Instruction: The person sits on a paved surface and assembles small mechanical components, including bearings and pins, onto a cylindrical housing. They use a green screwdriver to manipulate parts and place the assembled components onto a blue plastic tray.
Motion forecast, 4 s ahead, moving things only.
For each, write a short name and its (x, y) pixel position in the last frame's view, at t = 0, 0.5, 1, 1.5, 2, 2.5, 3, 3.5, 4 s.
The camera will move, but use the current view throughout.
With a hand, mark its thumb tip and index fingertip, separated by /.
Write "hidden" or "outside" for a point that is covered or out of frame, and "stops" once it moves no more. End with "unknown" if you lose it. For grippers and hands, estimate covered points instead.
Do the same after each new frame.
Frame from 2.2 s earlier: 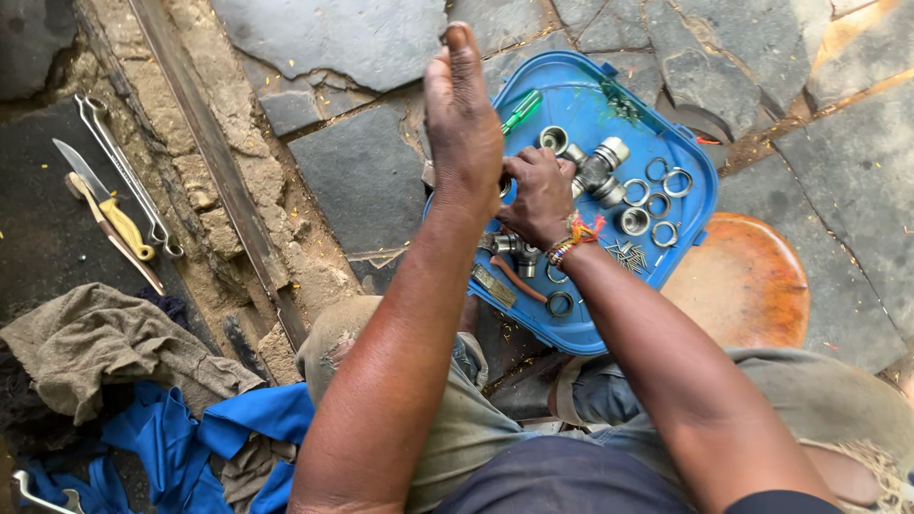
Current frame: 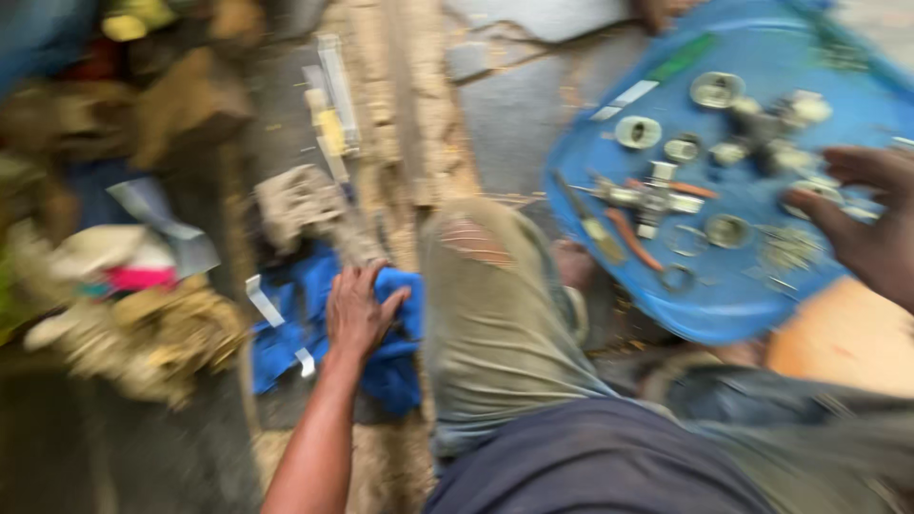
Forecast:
greased steel bearing cup: (725, 231) (725, 231) (725, 231) (726, 268) (808, 206) (759, 146) (778, 163) (779, 204) (793, 205)
blue cloth rag: (343, 326) (373, 314) (410, 252) (410, 252) (410, 252) (410, 252) (410, 252) (410, 252) hidden
left hand: (391, 293)/(370, 270) (376, 296)/(363, 293) (797, 114)/(808, 100) (835, 120)/(837, 143) (835, 150)/(834, 194) (793, 68)/(787, 133) (817, 80)/(812, 139) (848, 137)/(816, 197) (859, 152)/(844, 187)
right hand: (801, 201)/(838, 167) outside outside (736, 293)/(751, 243) (810, 216)/(865, 174) (898, 165)/(886, 120) outside/(897, 126) (854, 247)/(853, 185) (833, 256)/(851, 195)

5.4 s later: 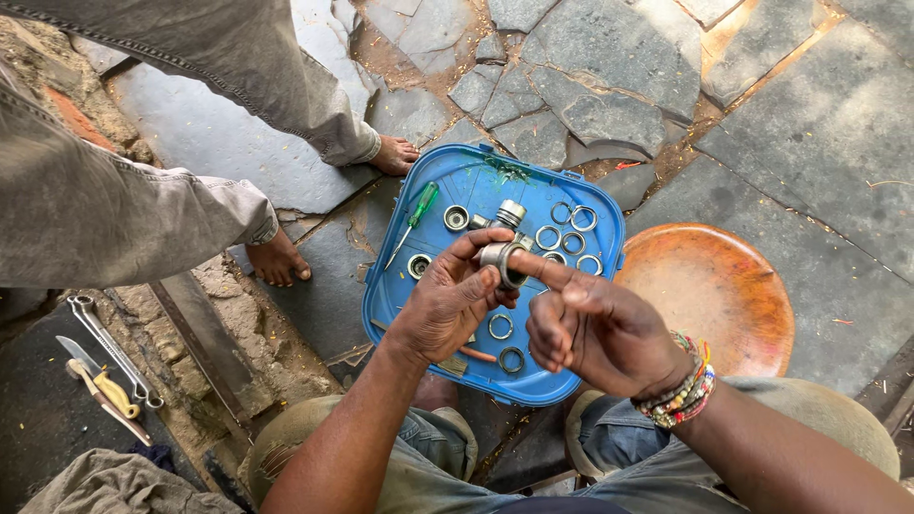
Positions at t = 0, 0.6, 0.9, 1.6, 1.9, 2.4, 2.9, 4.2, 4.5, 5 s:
greased steel bearing cup: (503, 264) (494, 273) (457, 248) (453, 257) (461, 264) (483, 264) (497, 280) (492, 271) (489, 284) (502, 270)
left hand: (485, 265)/(506, 237) (468, 234)/(491, 281) (424, 221)/(464, 263) (419, 228)/(456, 265) (429, 224)/(471, 265) (461, 235)/(496, 242) (483, 234)/(515, 269) (469, 232)/(499, 271) (479, 242)/(496, 275) (494, 258)/(516, 248)
right hand: (569, 300)/(506, 266) (532, 308)/(502, 273) (556, 230)/(542, 197) (500, 192)/(510, 188) (542, 214)/(523, 191) (558, 302)/(514, 270) (553, 325)/(521, 300) (540, 316)/(506, 276) (513, 336)/(486, 285) (547, 309)/(505, 271)

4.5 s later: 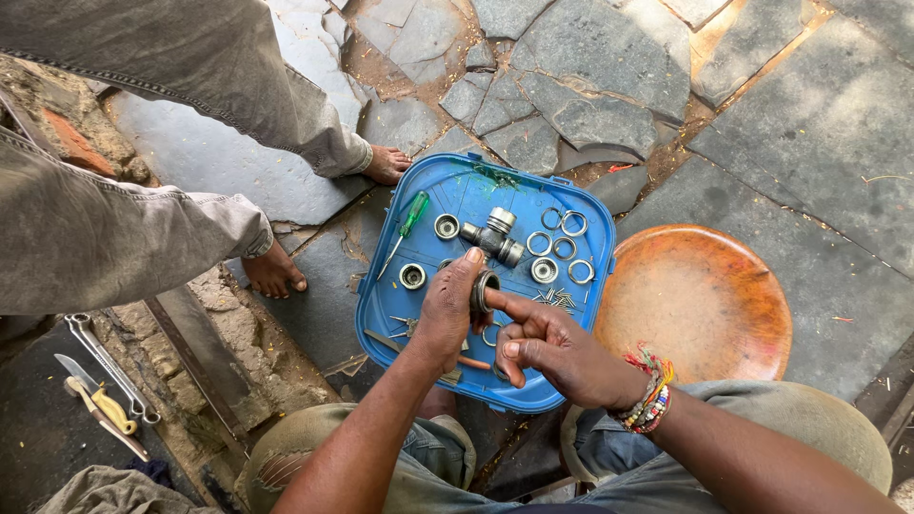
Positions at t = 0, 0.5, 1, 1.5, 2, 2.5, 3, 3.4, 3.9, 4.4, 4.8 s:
greased steel bearing cup: (484, 294) (496, 280) (484, 301) (475, 272) (481, 305) (478, 289) (486, 299) (500, 301) (516, 305) stops
bunch of small steel needle rollers: (554, 300) (554, 300) (554, 300) (554, 300) (554, 300) (543, 302) (526, 303) (520, 313) (527, 314) hidden hidden
left hand: (472, 253)/(491, 284) (488, 269)/(509, 258) (470, 256)/(489, 299) (445, 237)/(493, 267) (436, 274)/(497, 296) (447, 256)/(490, 285) (459, 265)/(500, 289) (478, 272)/(514, 280) (501, 283)/(526, 285) (501, 285)/(527, 278) (501, 285)/(529, 273)
right hand: (509, 347)/(481, 295) (542, 319)/(499, 282) (529, 320)/(489, 291) (581, 280)/(575, 246) (537, 352)/(551, 298) (552, 308)/(553, 287) (560, 279)/(544, 284) (538, 298)/(535, 296) (531, 303)/(537, 303) stops

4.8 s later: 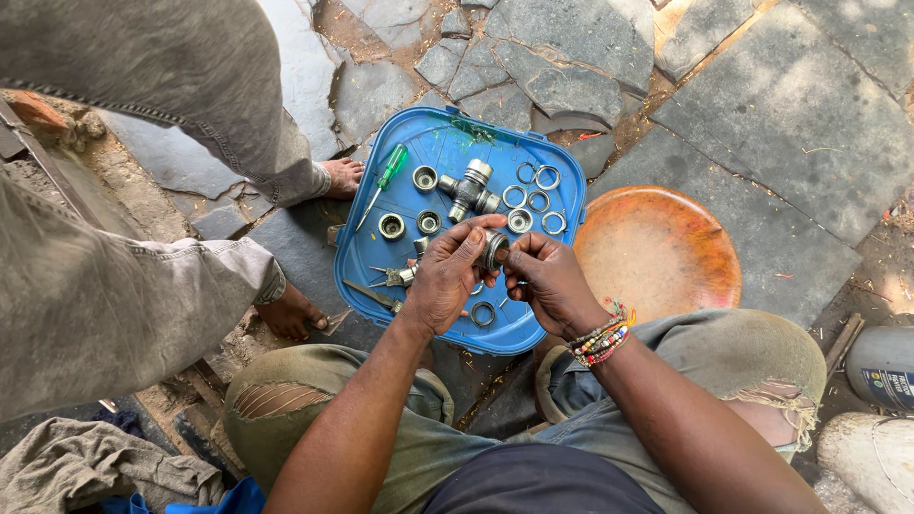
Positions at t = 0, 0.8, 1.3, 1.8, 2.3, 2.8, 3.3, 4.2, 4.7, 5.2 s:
left hand: (476, 231)/(502, 221) (461, 223)/(486, 212) (464, 224)/(490, 212) (473, 228)/(493, 215) (475, 232)/(496, 218) (467, 229)/(493, 218) (478, 235)/(498, 219) (475, 235)/(495, 218) stops
right hand: (505, 251)/(511, 258) (524, 242)/(508, 239) (524, 239)/(520, 241) (513, 244)/(515, 240) (507, 249)/(511, 248) (509, 249)/(512, 246) (503, 246)/(509, 248) (509, 245)/(510, 246) (503, 247)/(506, 248) (523, 244)/(513, 236)

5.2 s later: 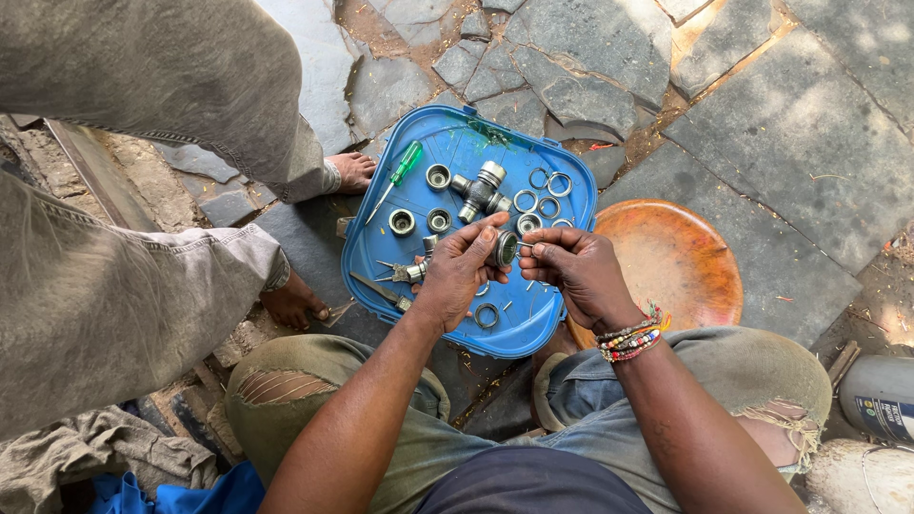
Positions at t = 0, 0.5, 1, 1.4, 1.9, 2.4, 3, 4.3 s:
greased steel bearing cup: (504, 248) (507, 252) (504, 251) (505, 255) (512, 262) (496, 243) (502, 249) (486, 242)
bunch of small steel needle rollers: (523, 244) (521, 248) (519, 251) (518, 252) (517, 253) (516, 254) (517, 251) (497, 269)
left hand: (490, 230)/(508, 218) (496, 236)/(512, 222) (492, 235)/(509, 220) (493, 239)/(511, 224) (503, 246)/(519, 230) (479, 225)/(498, 215) (488, 233)/(504, 221) (467, 223)/(487, 211)
right hand: (539, 246)/(529, 238) (522, 252)/(525, 250) (525, 251)/(522, 248) (522, 250)/(526, 248) (513, 256)/(522, 249) (545, 240)/(536, 229) (529, 249)/(528, 240) (510, 264)/(511, 268)

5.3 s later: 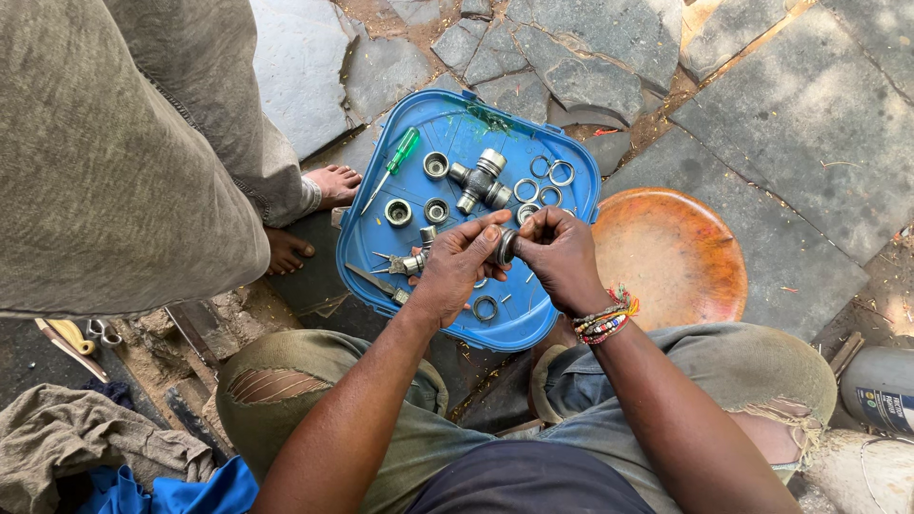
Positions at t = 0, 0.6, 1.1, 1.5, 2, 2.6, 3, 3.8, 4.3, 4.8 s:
greased steel bearing cup: (504, 246) (493, 236) (492, 243) (492, 237) (489, 234) (491, 234) (490, 234) (486, 232) (465, 223) (465, 225)
left hand: (492, 231)/(509, 215) (473, 216)/(494, 206) (480, 223)/(499, 212) (472, 217)/(493, 206) (470, 214)/(492, 204) (473, 214)/(493, 203) (472, 215)/(493, 204) (470, 211)/(492, 205) (446, 204)/(467, 197) (446, 205)/(468, 199)
right hand: (514, 238)/(527, 236) (517, 240)/(520, 229) (511, 262)/(500, 242) (509, 261)/(496, 234) (505, 267)/(495, 233) (514, 266)/(500, 238) (512, 267)/(494, 239) (513, 265)/(495, 235) (525, 253)/(517, 232) (493, 285)/(495, 243)

